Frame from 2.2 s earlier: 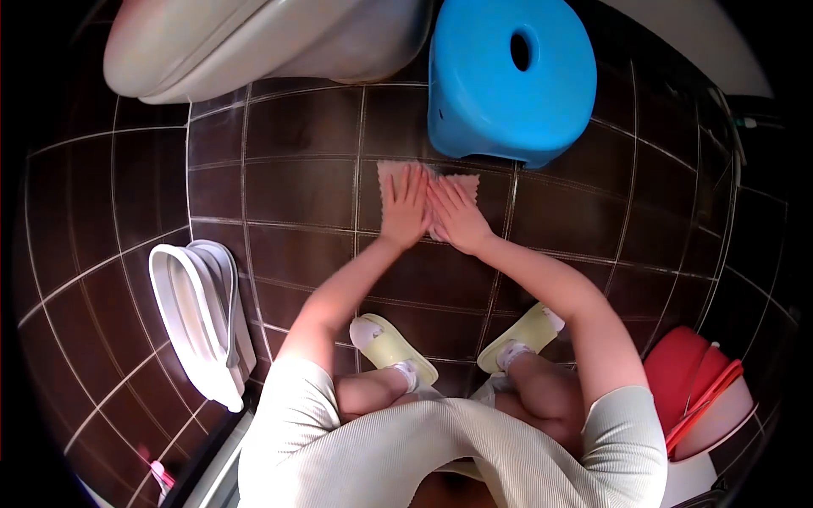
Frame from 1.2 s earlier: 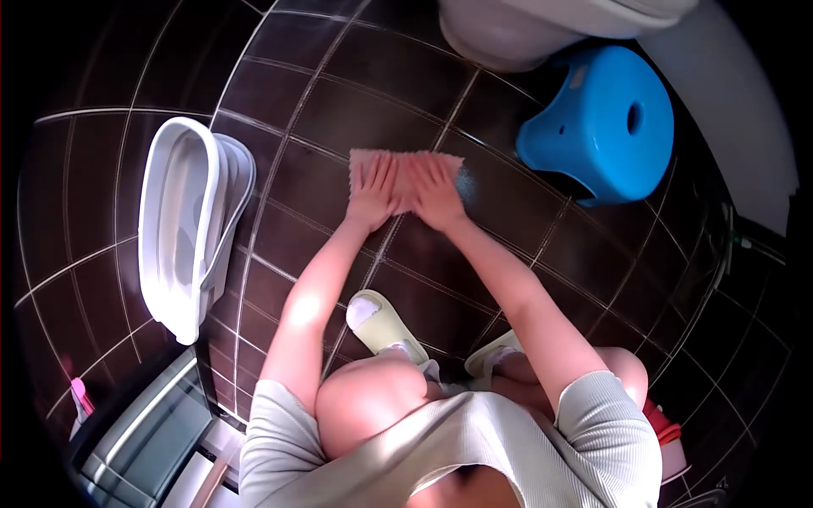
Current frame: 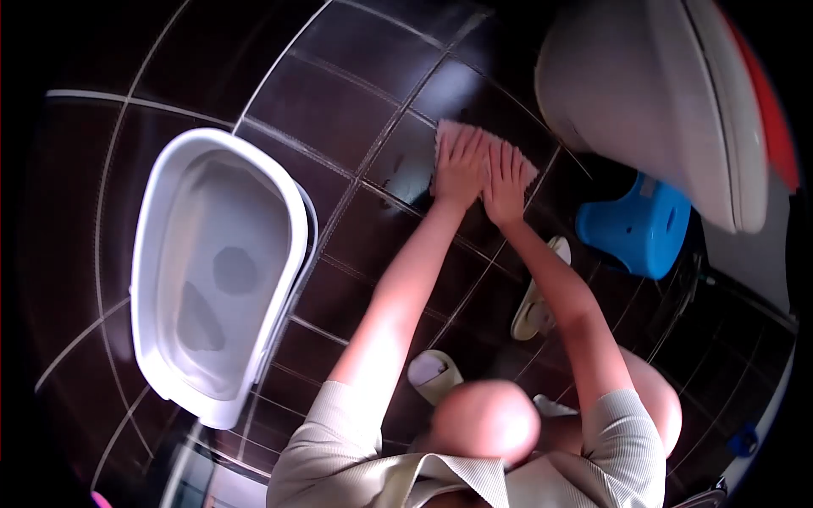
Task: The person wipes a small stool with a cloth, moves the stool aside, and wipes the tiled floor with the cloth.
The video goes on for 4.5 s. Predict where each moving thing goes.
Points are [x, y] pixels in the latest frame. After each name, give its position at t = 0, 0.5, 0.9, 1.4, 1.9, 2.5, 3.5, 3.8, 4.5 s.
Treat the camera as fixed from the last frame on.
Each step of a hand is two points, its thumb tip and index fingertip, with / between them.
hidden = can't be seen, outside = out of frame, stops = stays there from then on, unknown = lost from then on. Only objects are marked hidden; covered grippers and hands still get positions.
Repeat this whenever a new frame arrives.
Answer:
pink cleaning cloth: [484, 159] [410, 235] [359, 165] [306, 109] [376, 116] [361, 42] [423, 41] [465, 103] [484, 148]
left hand: [481, 167]/[483, 136] [418, 252]/[395, 227] [371, 183]/[340, 161] [313, 115]/[281, 114] [385, 131]/[354, 118] [365, 52]/[340, 40] [427, 51]/[414, 32] [470, 117]/[458, 92] [482, 163]/[482, 134]
right hand: [482, 176]/[495, 145] [424, 255]/[408, 228] [377, 183]/[353, 155] [316, 109]/[291, 95] [386, 121]/[369, 93] [366, 45]/[357, 22] [430, 45]/[431, 22] [472, 110]/[473, 82] [487, 158]/[495, 129]

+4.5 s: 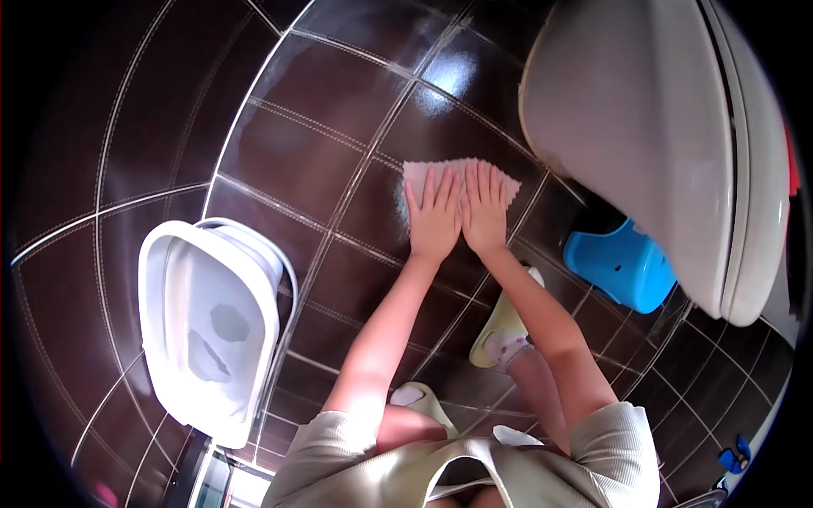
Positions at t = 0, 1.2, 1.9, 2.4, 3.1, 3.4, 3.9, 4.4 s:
pink cleaning cloth: [459, 189] [368, 303] [478, 345] [520, 288] [560, 312] [554, 349] [590, 326] [611, 340]
left hand: [456, 206]/[455, 174] [374, 327]/[354, 308] [474, 371]/[476, 347] [511, 310]/[516, 284] [543, 329]/[563, 306] [533, 367]/[554, 347] [570, 338]/[590, 318] [598, 349]/[613, 332]
right hand: [463, 199]/[471, 167] [381, 323]/[364, 297] [488, 362]/[481, 342] [521, 300]/[528, 277] [555, 321]/[574, 301] [554, 361]/[567, 342] [590, 328]/[606, 317] [607, 349]/[621, 336]

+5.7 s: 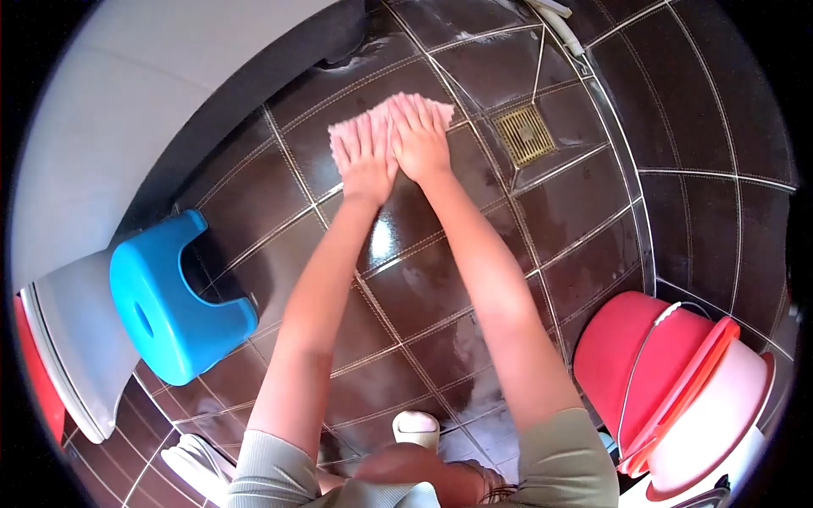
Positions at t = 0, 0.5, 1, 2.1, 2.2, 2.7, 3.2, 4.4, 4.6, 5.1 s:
pink cleaning cloth: [390, 130] [444, 259] [450, 214] [356, 356] [355, 354] [357, 383] [365, 377] [571, 176] [573, 207] [601, 200]
left hand: [390, 154]/[383, 121] [438, 283]/[435, 250] [442, 237]/[439, 203] unknown
right hand: [392, 129]/[393, 102] [444, 267]/[453, 237] [451, 218]/[463, 189] [360, 363]/[351, 340] [359, 363]/[350, 340] [363, 393]/[360, 373] [371, 389]/[369, 365] [573, 175]/[588, 155] [573, 209]/[592, 194] [602, 201]/[618, 189]

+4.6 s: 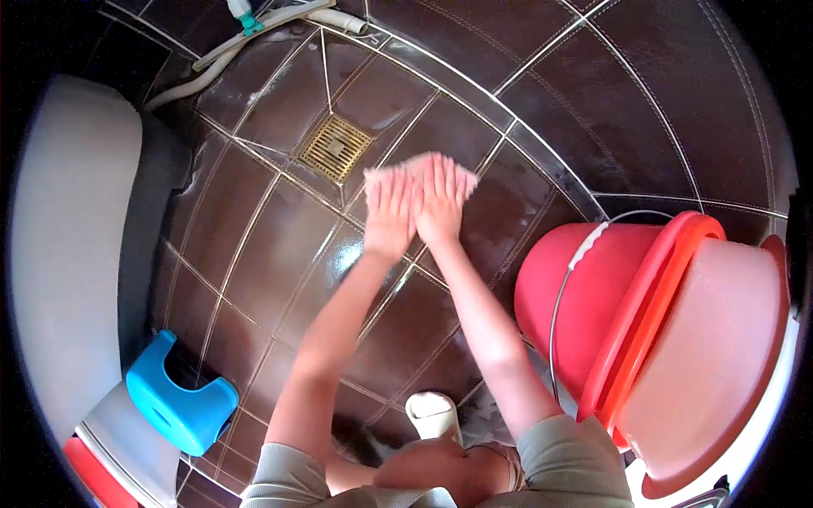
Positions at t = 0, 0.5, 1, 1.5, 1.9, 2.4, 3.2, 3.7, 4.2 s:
pink cleaning cloth: [419, 184] [456, 155] [446, 282] [469, 243] [378, 312] [330, 386] [311, 423] [354, 450] [352, 424]
left hand: [414, 214]/[411, 181] [446, 181]/[446, 148] [435, 301]/[445, 270] [463, 260]/[469, 227] [367, 337]/[363, 308] [343, 399]/[320, 382] [324, 435]/[302, 423] [368, 464]/[353, 451] [369, 431]/[345, 422]
right hand: [418, 187]/[433, 158] [457, 156]/[470, 132] [440, 299]/[457, 273] [467, 253]/[492, 231] [376, 324]/[383, 293] [335, 396]/[320, 377] [320, 427]/[300, 416] [362, 457]/[344, 447] [357, 431]/[338, 420]

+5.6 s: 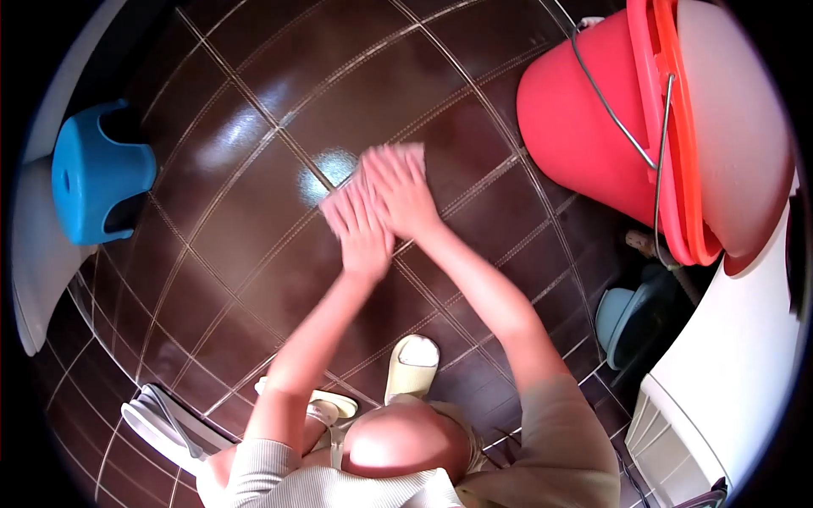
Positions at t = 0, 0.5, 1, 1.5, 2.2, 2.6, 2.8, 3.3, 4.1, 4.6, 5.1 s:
pink cleaning cloth: [373, 188] [432, 231] [454, 132] [455, 229] [295, 287] [255, 307] [299, 355] [218, 309] [209, 349] [254, 396] [223, 395]
left hand: [389, 224]/[368, 190] [432, 264]/[427, 229] [456, 162]/[450, 125] [441, 257]/[451, 224] [311, 313]/[289, 289] [279, 326]/[251, 310] [326, 371]/[300, 356] [234, 323]/[207, 308] [217, 357]/[195, 345] [263, 405]/[245, 392] [232, 401]/[217, 394]
right hand: [375, 196]/[370, 161] [434, 237]/[443, 204] [460, 134]/[469, 103] [458, 229]/[472, 200] [299, 298]/[283, 274] [263, 319]/[241, 302] [307, 368]/[283, 355] [230, 314]/[209, 295] [215, 350]/[197, 333] [261, 403]/[246, 388] [229, 402]/[213, 391]

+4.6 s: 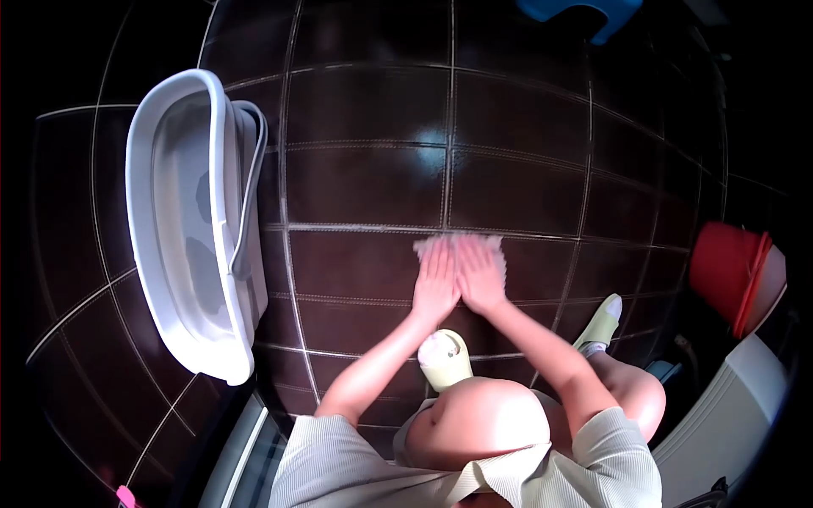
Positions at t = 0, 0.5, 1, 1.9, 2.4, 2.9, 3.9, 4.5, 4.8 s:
pink cleaning cloth: [460, 260] [417, 224] [402, 159] [339, 154] [346, 293] [351, 225] [477, 229] [528, 246] [470, 251]
left hand: [458, 278]/[449, 246] [416, 243]/[397, 218] [403, 174]/[384, 147] [337, 167]/[312, 143] [351, 309]/[321, 299] [369, 252]/[336, 240] [474, 263]/[456, 236] [515, 274]/[514, 242] [461, 277]/[445, 249]
right hand: [457, 274]/[459, 243] [414, 240]/[407, 208] [405, 168]/[402, 137] [340, 162]/[337, 129] [349, 312]/[325, 295] [351, 243]/[330, 221] [471, 249]/[463, 216] [526, 259]/[532, 229] [464, 266]/[459, 237]

